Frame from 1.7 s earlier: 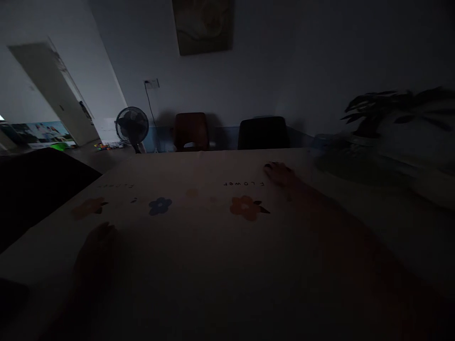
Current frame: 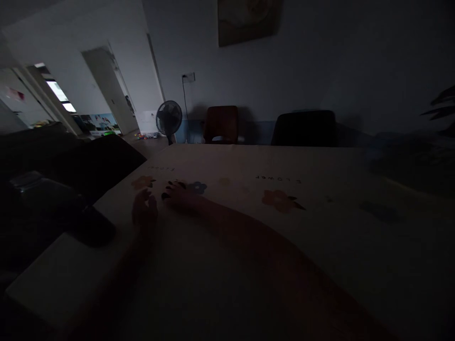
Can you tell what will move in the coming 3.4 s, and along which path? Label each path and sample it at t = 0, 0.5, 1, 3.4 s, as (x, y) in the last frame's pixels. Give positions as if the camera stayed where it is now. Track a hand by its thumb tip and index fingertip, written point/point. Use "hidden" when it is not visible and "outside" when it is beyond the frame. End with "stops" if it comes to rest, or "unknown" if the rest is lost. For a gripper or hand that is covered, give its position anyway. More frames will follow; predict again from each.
dark cleaning cloth: (173, 191) (351, 251) hidden (284, 217)
left hand: (153, 195)/(148, 190) (148, 195)/(148, 190) (126, 190)/(129, 181) (145, 193)/(149, 188)
right hand: (165, 201)/(164, 196) (350, 264)/(330, 245) unknown

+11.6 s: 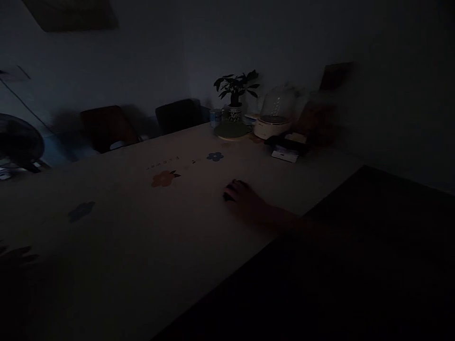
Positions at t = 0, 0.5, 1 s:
dark cleaning cloth: (234, 191) (196, 190) (161, 189)

